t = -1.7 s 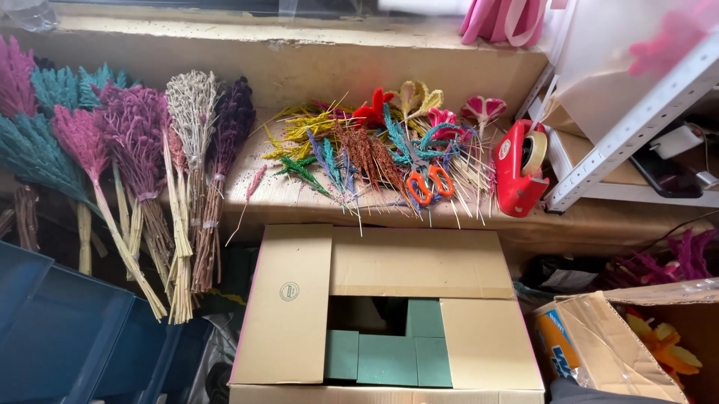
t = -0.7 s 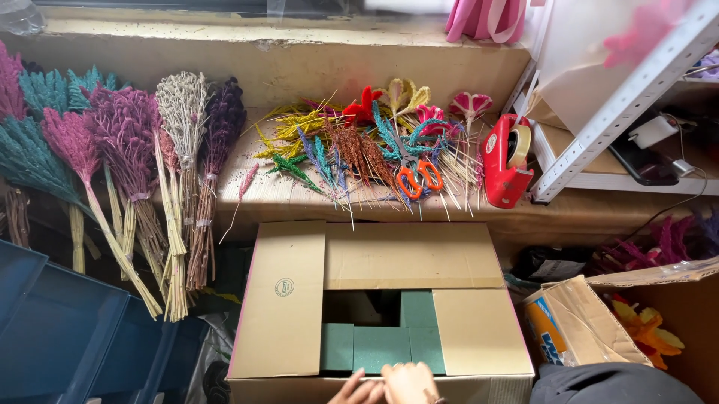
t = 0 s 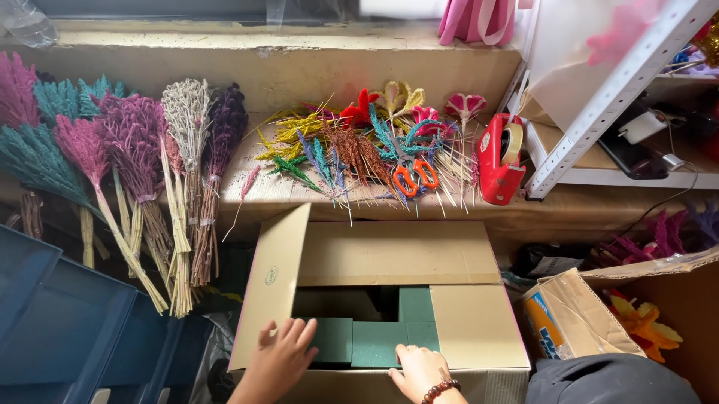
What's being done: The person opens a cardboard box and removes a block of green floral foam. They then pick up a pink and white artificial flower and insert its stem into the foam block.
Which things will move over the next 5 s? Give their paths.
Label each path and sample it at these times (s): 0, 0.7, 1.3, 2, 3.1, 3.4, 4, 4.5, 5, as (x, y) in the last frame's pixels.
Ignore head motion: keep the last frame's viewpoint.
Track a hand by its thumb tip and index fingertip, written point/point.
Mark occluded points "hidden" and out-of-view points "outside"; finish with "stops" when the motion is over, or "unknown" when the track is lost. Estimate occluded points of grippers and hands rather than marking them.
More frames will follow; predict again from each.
left hand: (312, 349)/(310, 325) (230, 313)/(214, 297) (219, 312)/(196, 304) (264, 325)/(242, 301) (290, 311)/(278, 316) (270, 317)/(256, 291) unknown
right hand: (388, 370)/(402, 364) (384, 368)/(395, 365) (379, 363)/(391, 361) (493, 293)/(494, 292) (515, 305)/(519, 300) (520, 307)/(522, 300) (562, 334)/(575, 334) stops

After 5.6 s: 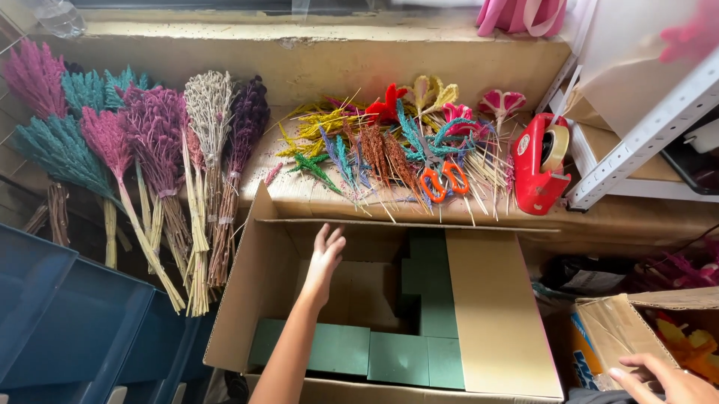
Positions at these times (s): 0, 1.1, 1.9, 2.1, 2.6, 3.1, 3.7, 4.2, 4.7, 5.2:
left hand: (341, 240)/(328, 224) (374, 301)/(356, 293) (268, 320)/(291, 297) (293, 326)/(311, 316) (369, 287)/(363, 291) (368, 231)/(372, 225) (377, 221)/(371, 217) (405, 289)/(403, 270) (402, 282)/(358, 272) (394, 288)/(345, 274)
right hand: (610, 370)/(616, 366) (606, 368)/(615, 358) (494, 281)/(483, 254) (483, 304)/(483, 272) (474, 306)/(482, 296) (483, 283)/(484, 250) (490, 266)/(496, 221) stops

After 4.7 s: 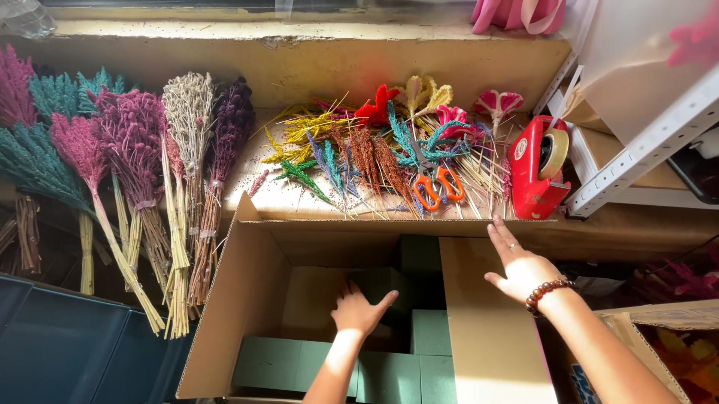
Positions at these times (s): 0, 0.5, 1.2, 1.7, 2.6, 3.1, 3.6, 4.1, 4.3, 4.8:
Floris floral foam cardboard box: (379, 316) (379, 319) (379, 320) (379, 316) (381, 322) (379, 340) (379, 340) (392, 332) (395, 321) (396, 323)
green floral foam block: (376, 287) (368, 290) (373, 285) (371, 287) (324, 290) (254, 342) (358, 338) (533, 226) (538, 218) (563, 207)
left hand: (395, 294)/(350, 282) (387, 300)/(336, 286) (399, 297)/(353, 264) (395, 303)/(354, 267) (348, 314)/(312, 262) (258, 380)/(192, 298) (297, 356)/(257, 289) (343, 339)/(310, 340) (359, 362)/(327, 346) (268, 369)/(223, 374)
right hand: (488, 277)/(491, 226) (488, 277)/(492, 230) (486, 281)/(486, 234) (484, 280)/(485, 234) (484, 284)/(485, 239) (477, 339)/(461, 311) (425, 381)/(431, 304) (545, 311)/(619, 268) (553, 306)/(627, 267) (562, 300)/(621, 260)

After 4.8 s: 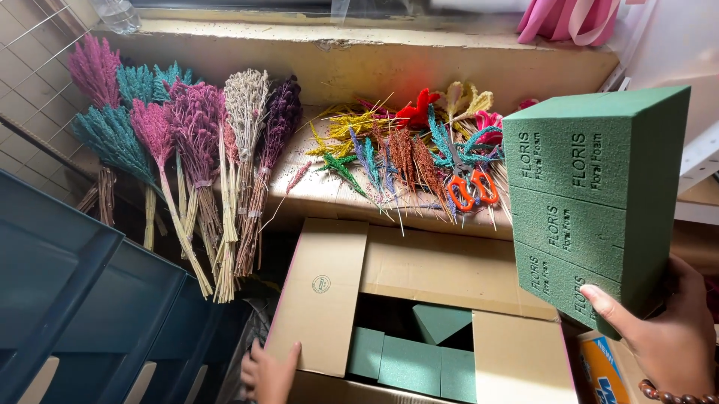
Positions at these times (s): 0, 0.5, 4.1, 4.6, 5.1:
green floral foam block: (595, 204) (598, 201) hidden (493, 321) (485, 332)
left hand: (298, 343)/(257, 343) (294, 352)/(254, 382) (397, 319)/(407, 279) (402, 320)/(390, 301) (400, 348)/(388, 314)
right hand: (588, 290)/(650, 258) (583, 286)/(620, 263) (682, 322)/outside (536, 389)/(557, 312) (523, 387)/(543, 327)

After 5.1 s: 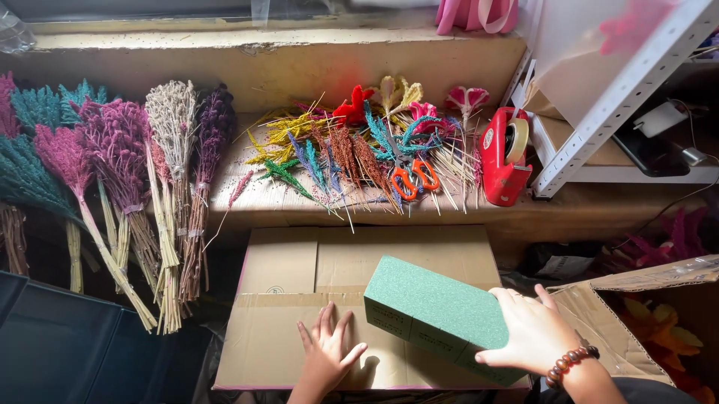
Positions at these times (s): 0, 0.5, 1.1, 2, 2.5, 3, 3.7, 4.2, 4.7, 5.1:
green floral foam block: (440, 314) (420, 307) (422, 305) (419, 296) (419, 296) (419, 296) (404, 291) (330, 207) (331, 161) (331, 161)
left hand: (366, 345)/(351, 314) (365, 337)/(330, 297) (413, 326)/(398, 289) (421, 323)/(387, 281) (411, 322)/(385, 283) (379, 332)/(331, 272) (360, 324)/(330, 282) (291, 246)/(299, 245) (302, 259)/(283, 251) (272, 337)/(228, 331)
right hand: (479, 361)/(491, 300) (452, 352)/(463, 279) (430, 350)/(450, 280) (578, 384)/(612, 342) outside/(628, 362) (528, 350)/(558, 311) (453, 307)/(475, 255) (469, 290)/(496, 262) (479, 310)/(519, 306) (472, 316)/(523, 324)

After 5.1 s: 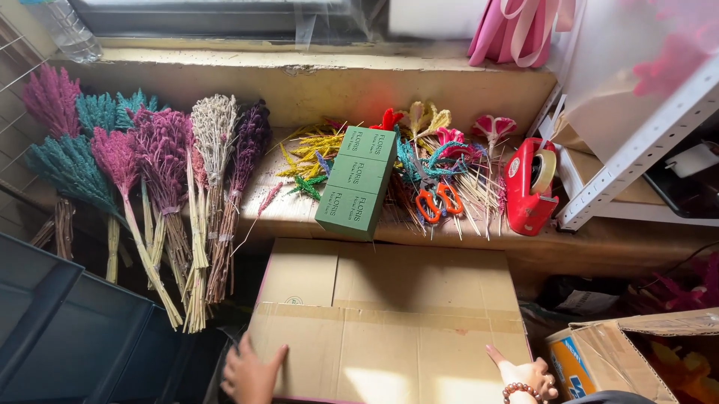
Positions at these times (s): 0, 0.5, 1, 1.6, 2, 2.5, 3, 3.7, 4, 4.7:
Floris floral foam cardboard box: (389, 325) (389, 321) (391, 330) (398, 339) (403, 344) (407, 315) (419, 292) (421, 283) (420, 287) (413, 290)
left hand: (286, 345)/(244, 335) (264, 343)/(231, 359) (253, 327)/(218, 334) (268, 296)/(233, 282) (282, 273)/(249, 263) (300, 245)/(270, 248) (309, 235)/(286, 218) (318, 227)/(288, 211) (311, 236)/(290, 214) (300, 234)/(276, 214)
right hand: (487, 341)/(539, 355) (489, 333)/(540, 366) (509, 325)/(556, 344) (526, 292)/(538, 299) (532, 292)/(545, 285) (522, 255)/(535, 262) (527, 241)/(551, 248) (526, 239)/(557, 247) (532, 243)/(558, 253) (523, 249)/(551, 252)

